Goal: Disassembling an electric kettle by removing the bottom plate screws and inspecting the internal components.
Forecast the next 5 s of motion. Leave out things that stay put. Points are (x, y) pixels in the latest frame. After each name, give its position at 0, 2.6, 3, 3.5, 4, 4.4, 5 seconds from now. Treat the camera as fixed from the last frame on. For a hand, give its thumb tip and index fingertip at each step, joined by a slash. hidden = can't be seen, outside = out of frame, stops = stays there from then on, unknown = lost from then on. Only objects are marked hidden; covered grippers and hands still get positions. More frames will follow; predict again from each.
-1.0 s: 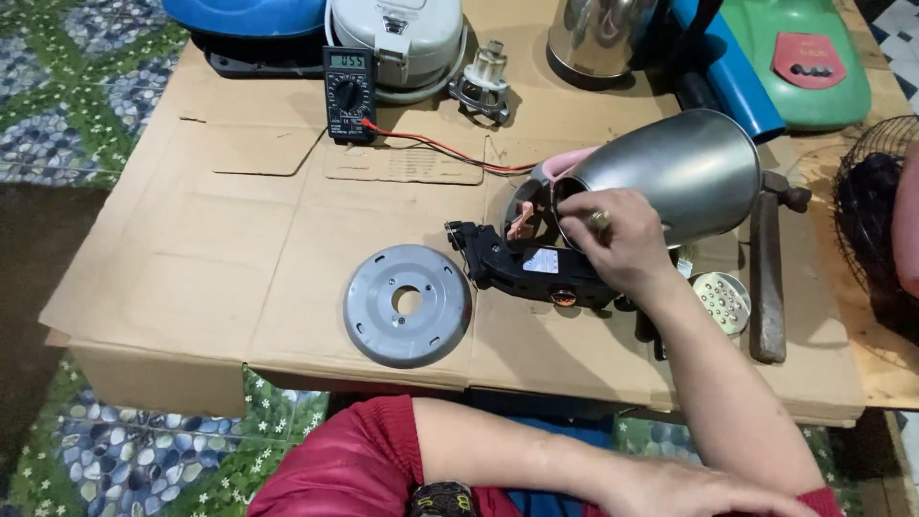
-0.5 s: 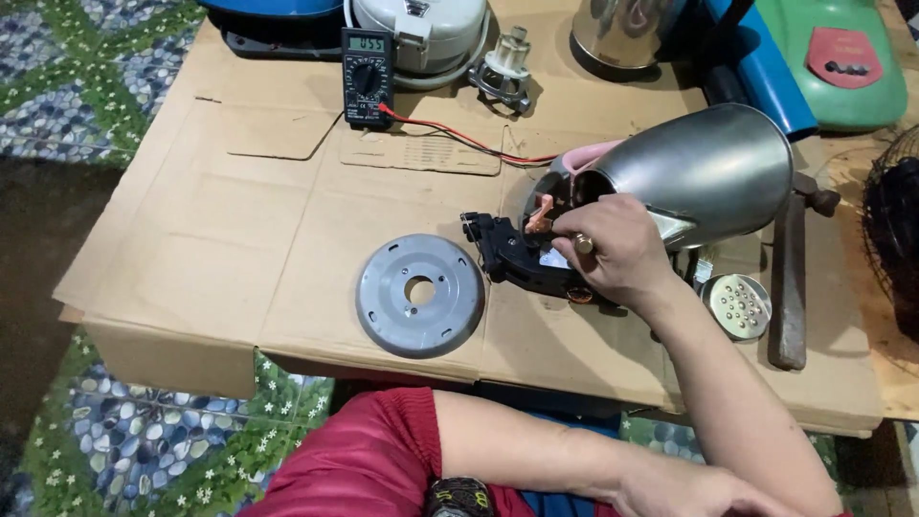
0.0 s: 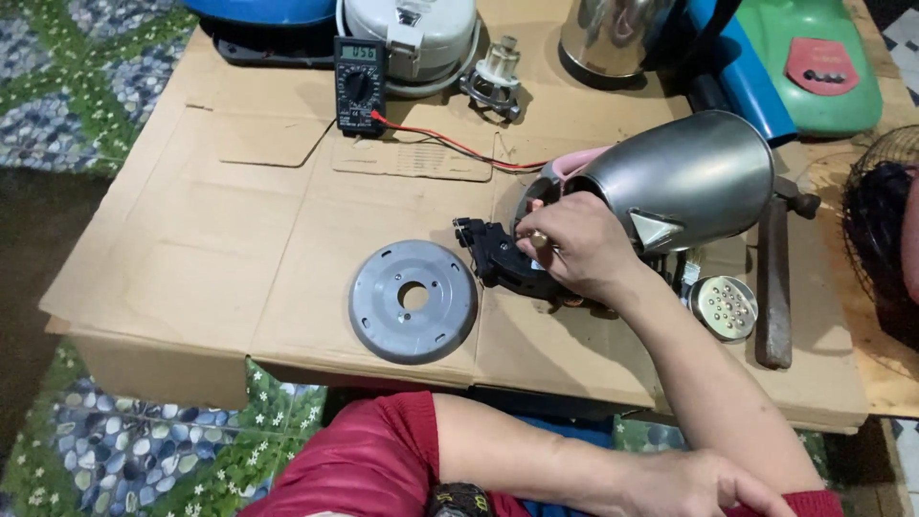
screwdriver with clear amber handle: (538, 238) (584, 199) (673, 187) (643, 243) (676, 187) (622, 204) (605, 189)
steel kettle with pink trim and hinged lid: (669, 184) (669, 184) (669, 184) (669, 184) (685, 152) (677, 138) (672, 130)
right hand: (521, 237)/(524, 236) (561, 199)/(558, 191) (658, 175)/(637, 165) (630, 231)/(630, 235) (651, 178)/(664, 177) (583, 199)/(606, 198) (578, 183)/(596, 183)

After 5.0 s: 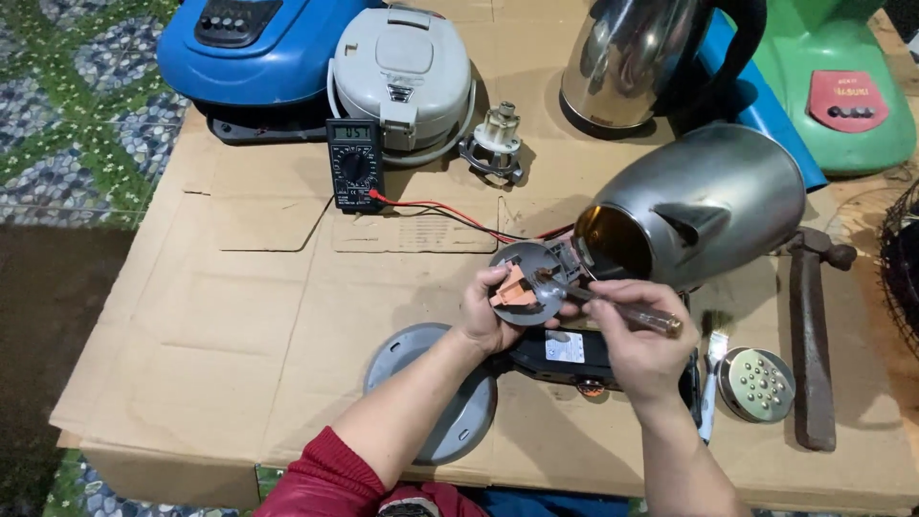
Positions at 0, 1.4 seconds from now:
steel kettle with pink trim and hinged lid: (686, 211) (704, 246)
left hand: (507, 267)/(546, 257) (547, 309)/(570, 251)

